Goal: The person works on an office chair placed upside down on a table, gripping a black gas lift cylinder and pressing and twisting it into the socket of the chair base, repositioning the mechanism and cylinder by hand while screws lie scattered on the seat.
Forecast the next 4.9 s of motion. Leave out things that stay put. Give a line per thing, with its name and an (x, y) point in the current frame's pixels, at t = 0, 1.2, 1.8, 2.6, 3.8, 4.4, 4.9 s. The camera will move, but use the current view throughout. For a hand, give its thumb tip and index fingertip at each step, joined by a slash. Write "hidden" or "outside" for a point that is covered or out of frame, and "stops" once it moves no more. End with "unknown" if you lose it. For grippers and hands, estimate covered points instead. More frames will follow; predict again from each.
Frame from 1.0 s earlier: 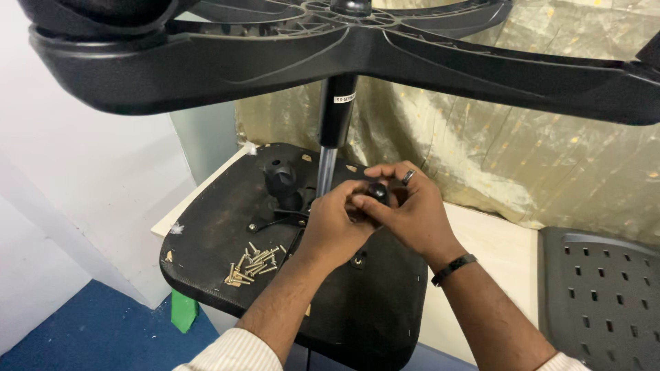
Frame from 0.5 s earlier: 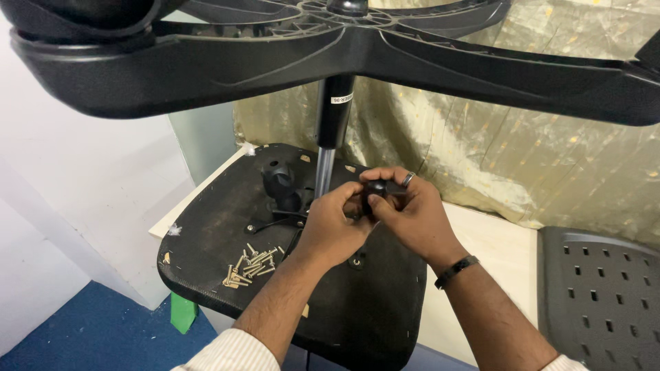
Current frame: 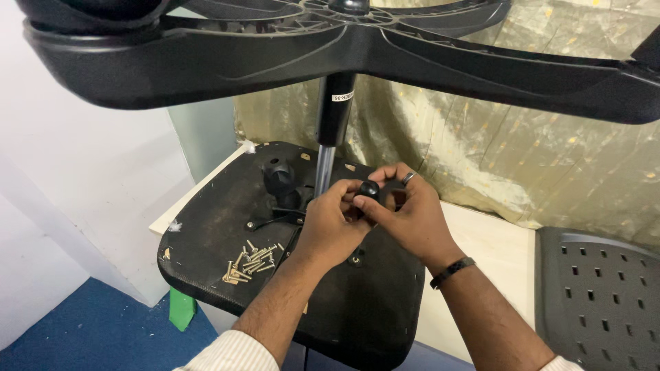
left hand: (376, 213)/(366, 188) (376, 221)/(364, 195) (371, 215)/(365, 192) (375, 214)/(365, 188) (376, 211)/(372, 187) (371, 214)/(364, 182) (380, 234)/(373, 190)

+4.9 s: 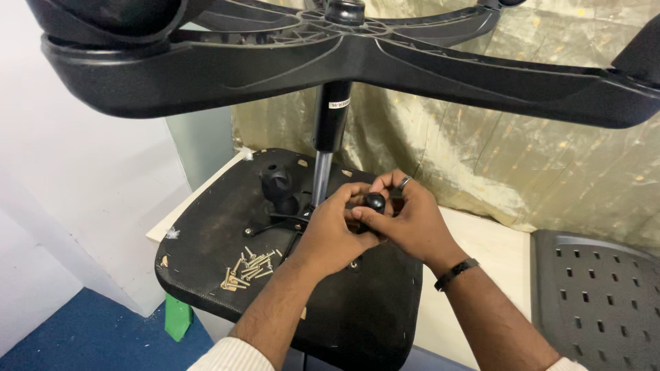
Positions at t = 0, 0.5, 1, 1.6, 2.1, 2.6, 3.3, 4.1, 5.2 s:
left hand: (378, 237)/(370, 195) (374, 225)/(375, 190) (375, 223)/(359, 179) (376, 218)/(368, 181) (381, 227)/(367, 181) (372, 220)/(368, 181) (371, 220)/(364, 184) (376, 233)/(367, 204) (360, 217)/(362, 193)
right hand: (359, 212)/(371, 195) (361, 207)/(365, 187) (376, 205)/(375, 185) (368, 208)/(377, 192) (376, 211)/(379, 192) (367, 207)/(370, 179) (368, 206)/(371, 182) (363, 206)/(371, 191) (362, 209)/(360, 182)

